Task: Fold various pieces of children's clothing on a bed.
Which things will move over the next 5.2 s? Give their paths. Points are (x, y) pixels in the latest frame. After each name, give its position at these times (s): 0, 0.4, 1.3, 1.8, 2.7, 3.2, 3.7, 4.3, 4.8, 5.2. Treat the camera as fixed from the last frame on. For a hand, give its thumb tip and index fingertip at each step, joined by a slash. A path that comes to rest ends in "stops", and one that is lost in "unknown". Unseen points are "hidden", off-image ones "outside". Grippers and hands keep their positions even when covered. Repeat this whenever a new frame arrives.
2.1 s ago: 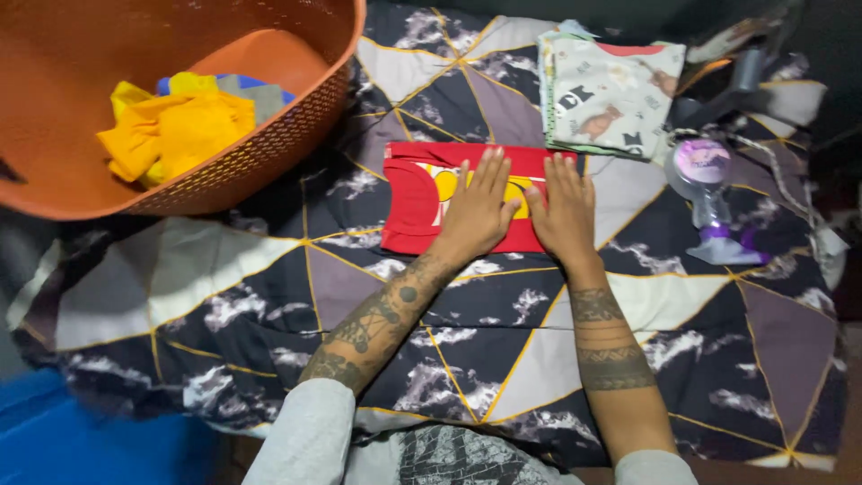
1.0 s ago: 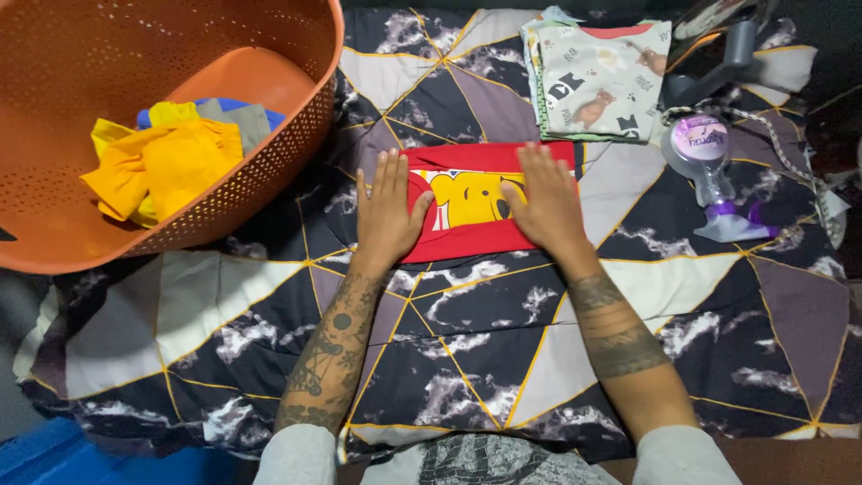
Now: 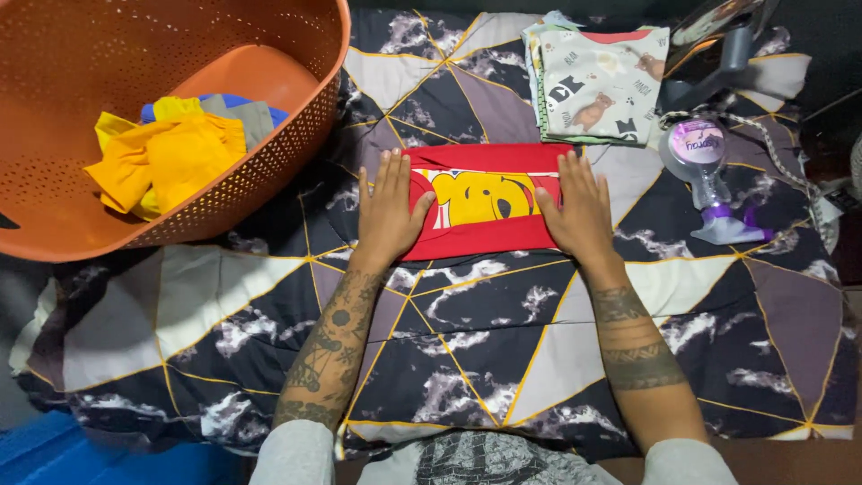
left hand: (431, 196)/(404, 156) (426, 196)/(399, 157) (425, 195)/(401, 157) (423, 193)/(404, 157) (415, 193)/(384, 159) (516, 199)/(495, 156) (418, 187)/(380, 153) (474, 196)/(449, 154) (433, 193)/(406, 158) (433, 196)/(407, 157)
right hand: (536, 194)/(560, 157) (463, 189)/(476, 153) (456, 190)/(469, 152) (516, 183)/(541, 146) (520, 182)/(537, 150) (523, 184)/(541, 150) (522, 184)/(539, 152) (528, 186)/(544, 154) (449, 188)/(460, 150) (527, 189)/(546, 151)

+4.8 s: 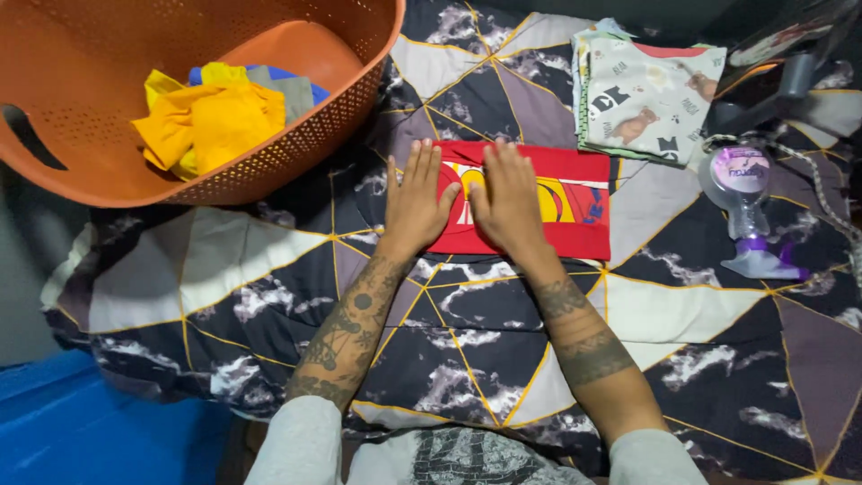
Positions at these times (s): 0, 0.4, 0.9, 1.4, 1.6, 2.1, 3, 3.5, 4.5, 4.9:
left hand: (457, 187)/(434, 149) (457, 190)/(435, 149) (449, 189)/(431, 150) (457, 187)/(438, 149) (520, 191)/(501, 144) (466, 187)/(443, 145) (467, 188)/(445, 145) (547, 202)/(534, 156) (459, 195)/(439, 153) (459, 195)/(440, 153)
right hand: (474, 184)/(490, 147) (553, 195)/(577, 158) (465, 186)/(474, 153) (561, 194)/(584, 159) (559, 193)/(585, 159) (555, 193)/(577, 159) (562, 195)/(578, 164) (569, 194)/(580, 164) (490, 194)/(509, 155) (578, 196)/(612, 168)

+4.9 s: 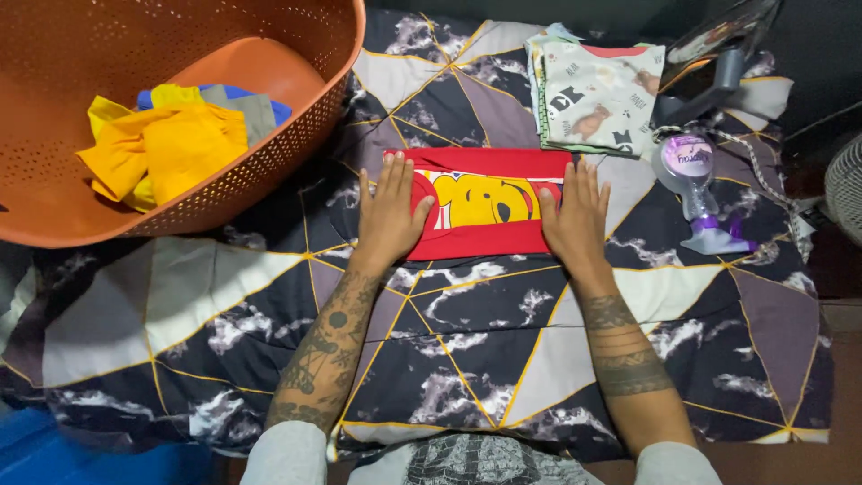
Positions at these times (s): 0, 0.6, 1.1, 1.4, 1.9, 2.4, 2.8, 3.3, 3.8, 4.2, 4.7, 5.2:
left hand: (430, 202)/(408, 162) (426, 204)/(404, 165) (423, 202)/(401, 161) (421, 206)/(399, 165) (504, 189)/(485, 145) (427, 188)/(398, 148) (501, 190)/(474, 148) (430, 197)/(407, 158) (425, 200)/(400, 160) (432, 199)/(408, 158) (413, 201)/(399, 164) (421, 198)/(403, 160)
right hand: (544, 194)/(573, 165) (506, 198)/(523, 159) (456, 183)/(467, 153) (467, 196)/(482, 158) (523, 191)/(542, 157) (521, 191)/(538, 158) (528, 193)/(542, 163) (523, 195)/(542, 163) (457, 204)/(469, 163) (538, 191)/(569, 165) (449, 200)/(457, 163) (502, 187)/(522, 156)

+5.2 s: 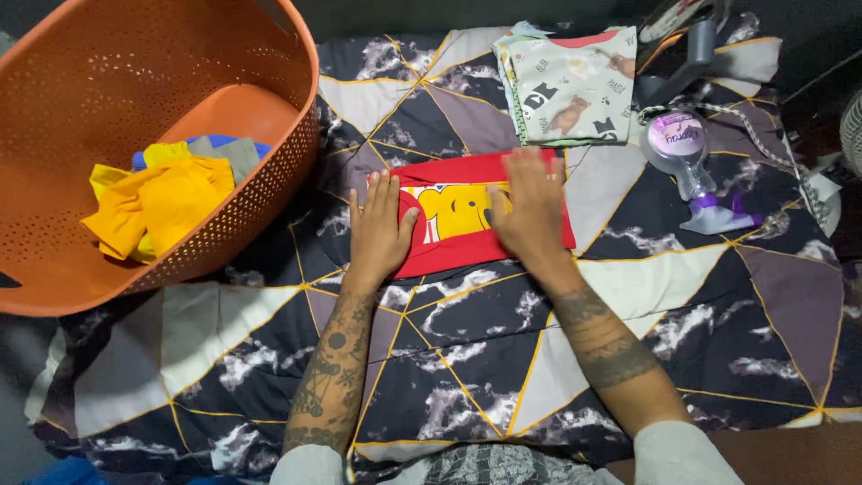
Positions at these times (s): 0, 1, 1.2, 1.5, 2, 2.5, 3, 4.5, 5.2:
left hand: (414, 211)/(393, 176) (408, 212)/(387, 176) (407, 214)/(384, 179) (417, 208)/(389, 175) (488, 204)/(467, 165) (423, 192)/(378, 164) (457, 210)/(434, 171) (411, 217)/(386, 180) (410, 215)/(385, 180)
right hand: (492, 190)/(509, 156) (428, 204)/(433, 168) (447, 207)/(452, 167) (513, 194)/(527, 155) (516, 192)/(528, 157) (512, 191)/(525, 158) (518, 192)/(528, 160) (459, 207)/(469, 167) (422, 208)/(429, 169)

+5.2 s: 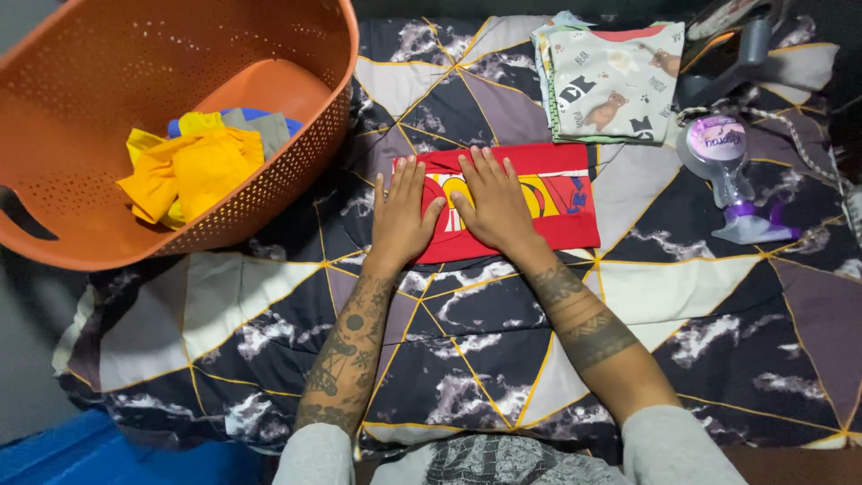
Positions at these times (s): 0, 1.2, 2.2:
right hand: (454, 195)/(464, 156) (544, 188)/(564, 152) (512, 189)/(524, 160)

